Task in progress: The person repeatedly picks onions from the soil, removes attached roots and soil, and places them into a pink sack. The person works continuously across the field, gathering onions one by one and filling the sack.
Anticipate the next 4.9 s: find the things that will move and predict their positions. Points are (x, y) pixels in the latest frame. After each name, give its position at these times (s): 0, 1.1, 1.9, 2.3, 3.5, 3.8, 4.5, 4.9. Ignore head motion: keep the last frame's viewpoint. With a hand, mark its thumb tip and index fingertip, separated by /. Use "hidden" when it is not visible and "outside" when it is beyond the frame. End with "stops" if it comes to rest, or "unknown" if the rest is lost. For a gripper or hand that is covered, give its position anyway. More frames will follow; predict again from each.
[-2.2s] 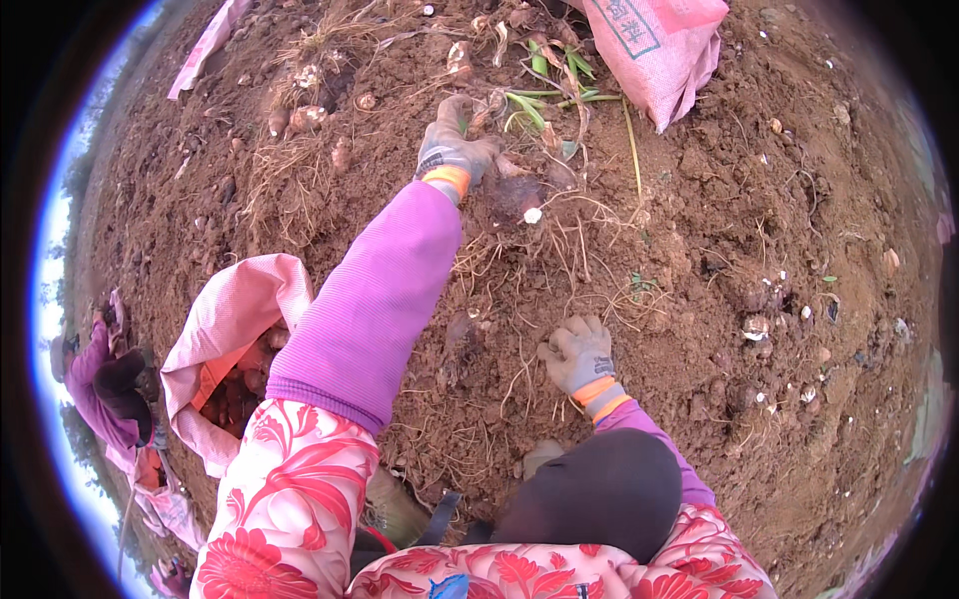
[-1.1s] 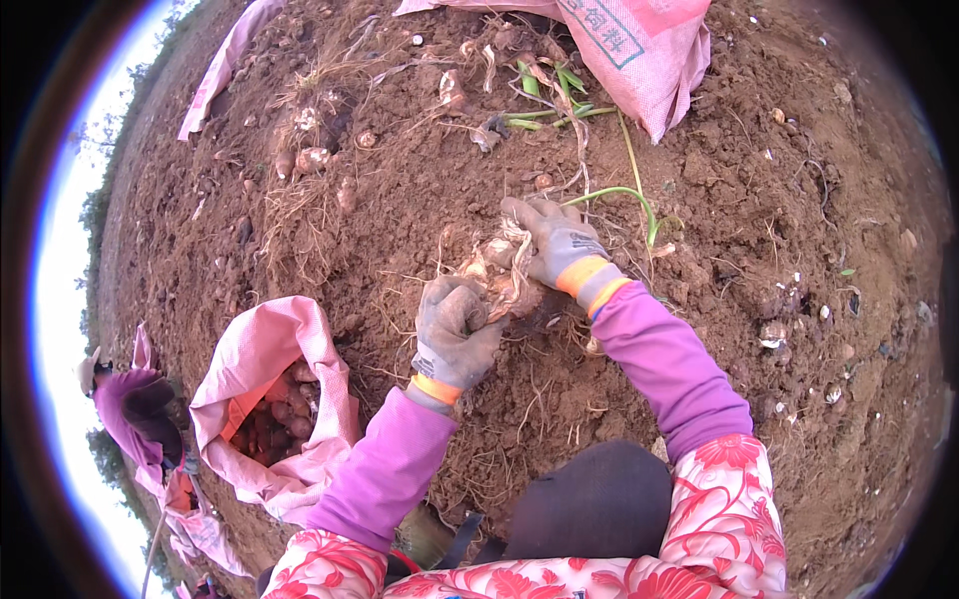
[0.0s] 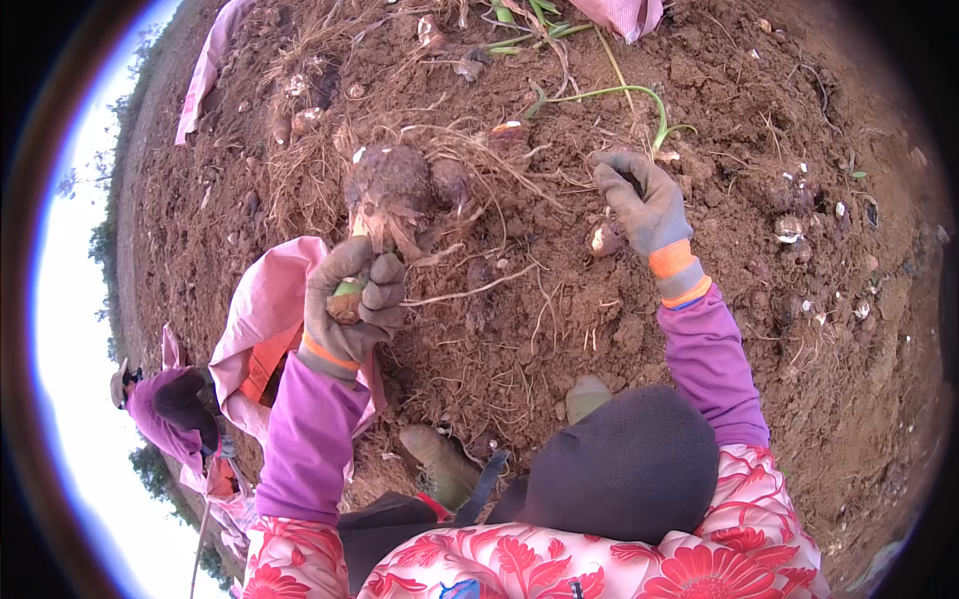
large corm with green stalk stub: (384, 202) (491, 312) (392, 207) stops
cluster of brown bulbs with roots: hidden hidden (555, 265) (507, 273) (493, 266) (490, 254) (300, 302) hidden
small bulb with white cut end: (604, 240) (604, 240) (604, 240) (604, 240) (604, 240) (604, 240) (530, 258) (494, 267)
reddish bulb clump with roots: hidden (628, 180) (614, 212) (627, 182) stops
left hand: (353, 251)/(363, 271) (480, 362)/(457, 302) (375, 250)/(358, 225) (470, 255)/(499, 250) (368, 258)/(402, 242) (446, 268)/(455, 237) (288, 297)/(291, 276) (479, 295)/(471, 269)
right hand: (602, 173)/(599, 161) (465, 273)/(463, 256) (627, 179)/(614, 169) (512, 255)/(499, 254) (524, 258)/(502, 288) (520, 219)/(503, 235) (570, 269)/(543, 248) (482, 290)/(498, 236)

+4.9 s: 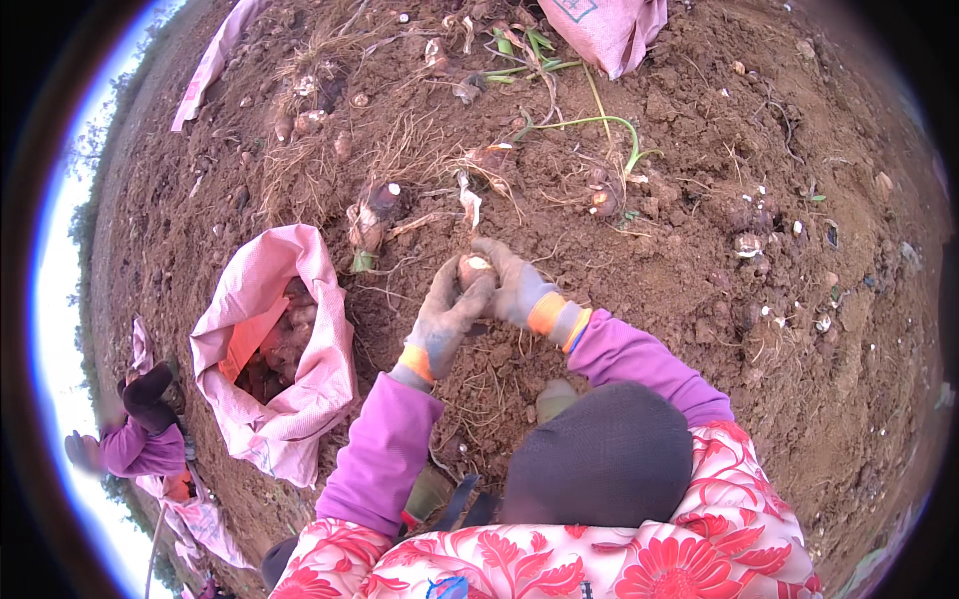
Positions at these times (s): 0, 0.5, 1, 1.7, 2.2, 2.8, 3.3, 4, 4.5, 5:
small bulb with white cut end: (475, 271) (291, 308) hidden hidden hidden hidden hidden hidden hidden hidden
reddish bulb clump with roots: (602, 198) (601, 195) (507, 173) (228, 389) (386, 310) (296, 372) (281, 396) (256, 322) hidden hidden
orange-white bulb cluster: (491, 157) (491, 157) (491, 157) (491, 157) (491, 157) (491, 157) (491, 157) (491, 157) (478, 160) (511, 194)
long green stem: (619, 121) (619, 121) hidden hidden hidden hidden (485, 380) (650, 282) (647, 210) (647, 210)
left hand: (463, 290)/(455, 269) (295, 300)/(272, 277) (348, 191)/(337, 155) (315, 345)/(298, 251) (464, 377)/(484, 351) (398, 317)/(376, 260) (327, 335)/(343, 300) (280, 328)/(261, 305) (467, 258)/(448, 232) (454, 321)/(456, 280)
right hand: (464, 288)/(481, 243) (614, 182)/(613, 174) (539, 240)/(524, 202) (377, 335)/(314, 212) (473, 265)/(468, 209) (381, 311)/(367, 315) (371, 342)/(376, 296) (546, 220)/(529, 201) (474, 196)/(469, 175) (534, 182)/(527, 167)

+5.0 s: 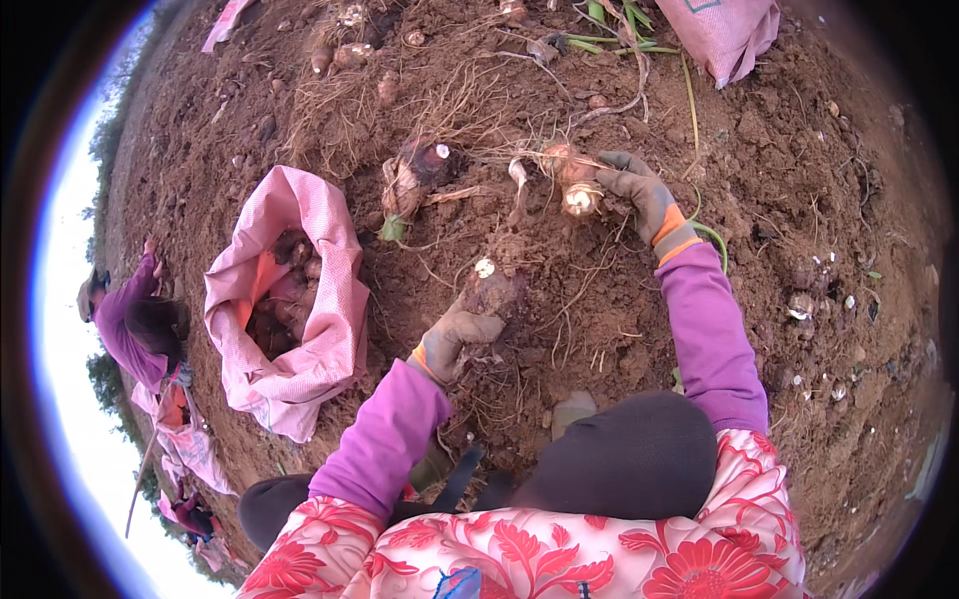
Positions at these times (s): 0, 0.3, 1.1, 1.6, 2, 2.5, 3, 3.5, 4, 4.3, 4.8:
orange-white bulb cluster: (574, 180) (535, 200) (651, 141) (789, 89) (579, 215) (564, 219) (509, 253) (525, 279) (246, 248) (336, 253) (336, 253)
dark round corm with white spot: (491, 291) (495, 188) (501, 169) (558, 194) (546, 208) stops
left hand: (490, 321)/(498, 268) (489, 224)/(453, 164) (508, 201)/(489, 146) (541, 250)/(565, 191) (502, 295)/(494, 266) (495, 218)/(538, 215) (496, 271)/(509, 240) (521, 317)/(508, 259) (261, 256)/(259, 231) (304, 317)/(301, 297) (244, 370)/(241, 319)
right hand: (605, 176)/(600, 155) (617, 183)/(619, 162) (548, 216)/(540, 197) (740, 142)/(785, 88) (589, 241)/(592, 189) (575, 272)/(585, 222) (548, 302)/(544, 252) (544, 229)/(537, 221) (692, 206)/(690, 188) (553, 126)/(544, 117) (489, 159)/(490, 129)

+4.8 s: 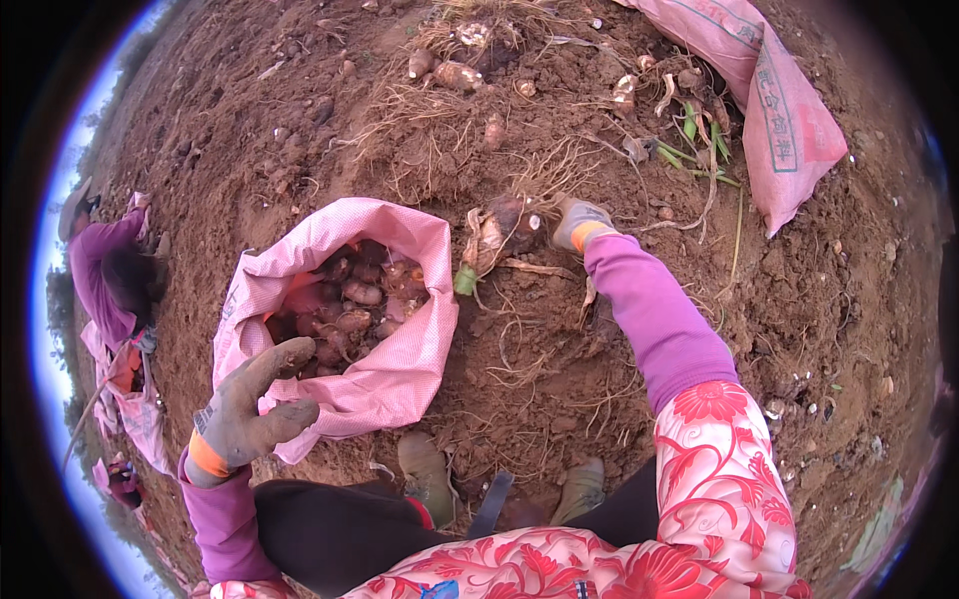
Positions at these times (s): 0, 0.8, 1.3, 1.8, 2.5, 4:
dark round corm with white spot: (612, 302) (612, 302) (612, 302) (612, 302) (615, 250) (612, 255)
elongated cluster of brown bulbs: hidden hidden (753, 503) (749, 458) (714, 473) (632, 294)
left hand: (304, 410)/(299, 345) (316, 254)/(299, 250) (386, 337)/(390, 298) (423, 356)/(422, 315) (567, 252)/(580, 211) (425, 456)/(447, 389)
right hand: (562, 236)/(563, 203) (420, 313)/(442, 255) (726, 516)/(730, 508) (767, 460)/(768, 457) (743, 473)/(728, 471) (621, 305)/(635, 286)

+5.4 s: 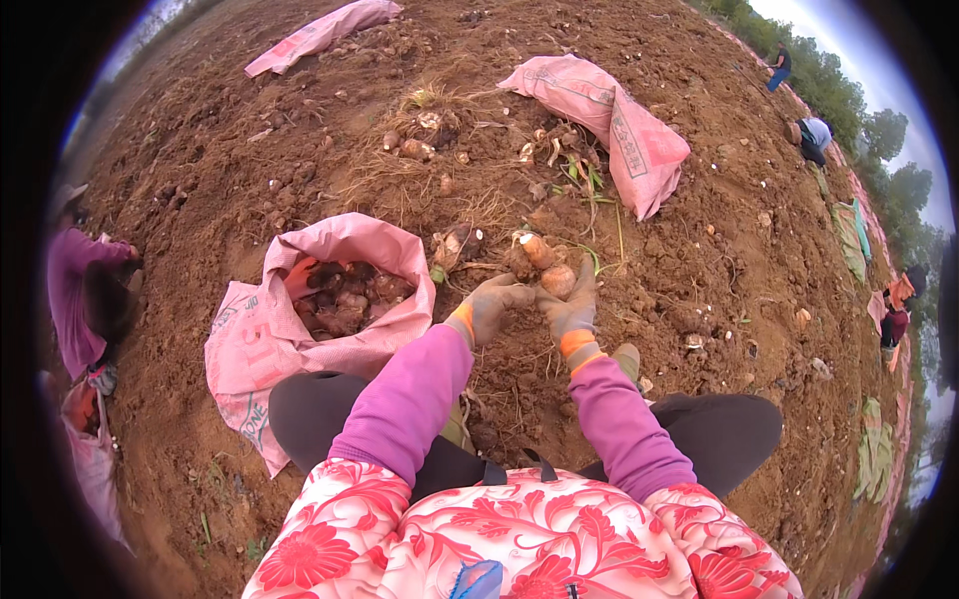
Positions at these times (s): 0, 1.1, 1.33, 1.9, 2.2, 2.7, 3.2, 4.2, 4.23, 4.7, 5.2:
elongated cluster of brown bulbs: (544, 264) (528, 279) (438, 238) hidden hidden hidden hidden hidden hidden hidden hidden
soil-covered bulb clump: (548, 214) (548, 214) (548, 214) (548, 214) (550, 211) (634, 162) (560, 265) (558, 255) (561, 255) (542, 301) (559, 320)
left hand: (527, 276)/(533, 280) (492, 291)/(492, 292) (497, 337)/(494, 338) (551, 296)/(552, 297) (551, 293)/(551, 296) (530, 310)/(530, 313) (536, 296)/(533, 299) (545, 296)/(523, 257) (545, 298)/(523, 258) (547, 334)/(553, 317) (545, 351)/(543, 307)
right hand: (534, 289)/(583, 252) (543, 273)/(523, 266) (451, 280)/(449, 240) (551, 220)/(542, 193) (557, 235)/(569, 227) (631, 213)/(638, 192) (554, 299)/(544, 293) (564, 253)/(564, 234) (559, 261)/(559, 239) (539, 309)/(539, 298) (562, 307)/(556, 305)

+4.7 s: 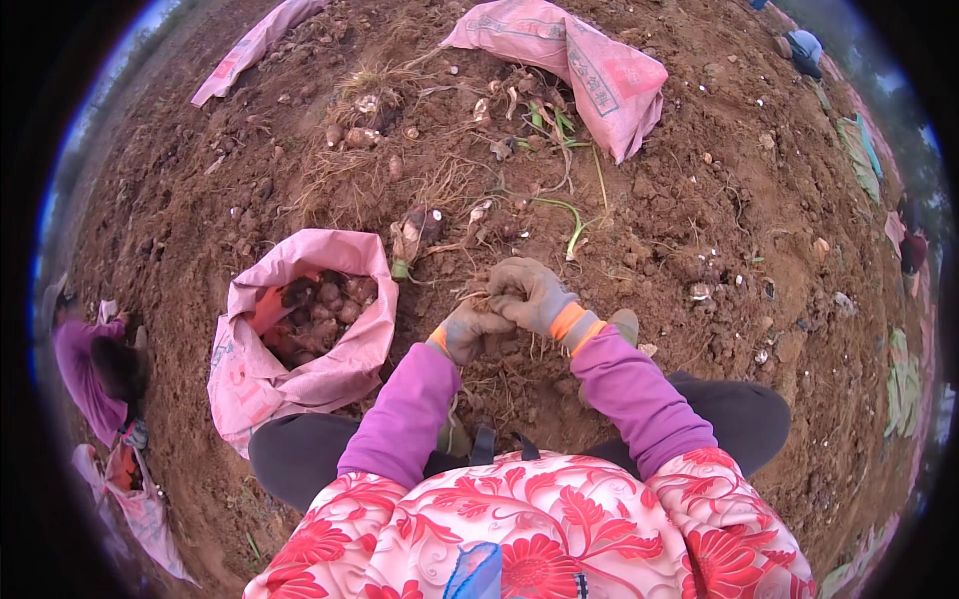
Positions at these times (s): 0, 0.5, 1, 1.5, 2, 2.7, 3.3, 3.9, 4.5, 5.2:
soil-covered bulb clump: (487, 299) (533, 299) hidden hidden hidden hidden hidden hidden hidden hidden
small round brown bulb: (536, 142) (536, 142) (536, 142) (536, 142) (536, 142) (548, 141) (517, 195) (517, 195) hidden hidden
left hand: (513, 323)/(522, 299) (526, 330)/(519, 281) (503, 269)/(495, 263) (501, 266)/(500, 275) (501, 264)/(499, 277) (498, 272)/(497, 282) (498, 269)/(496, 280) (501, 265)/(499, 279) (508, 259)/(506, 272) (463, 233)/(458, 224)
right hand: (500, 297)/(498, 285) (544, 275)/(538, 273) (513, 217)/(522, 208) (472, 178)/(471, 181) (530, 203)/(533, 193) (536, 164)/(535, 156) (545, 151)/(549, 148) (565, 150)/(563, 145) (519, 194)/(514, 190) (723, 216)/(722, 215)

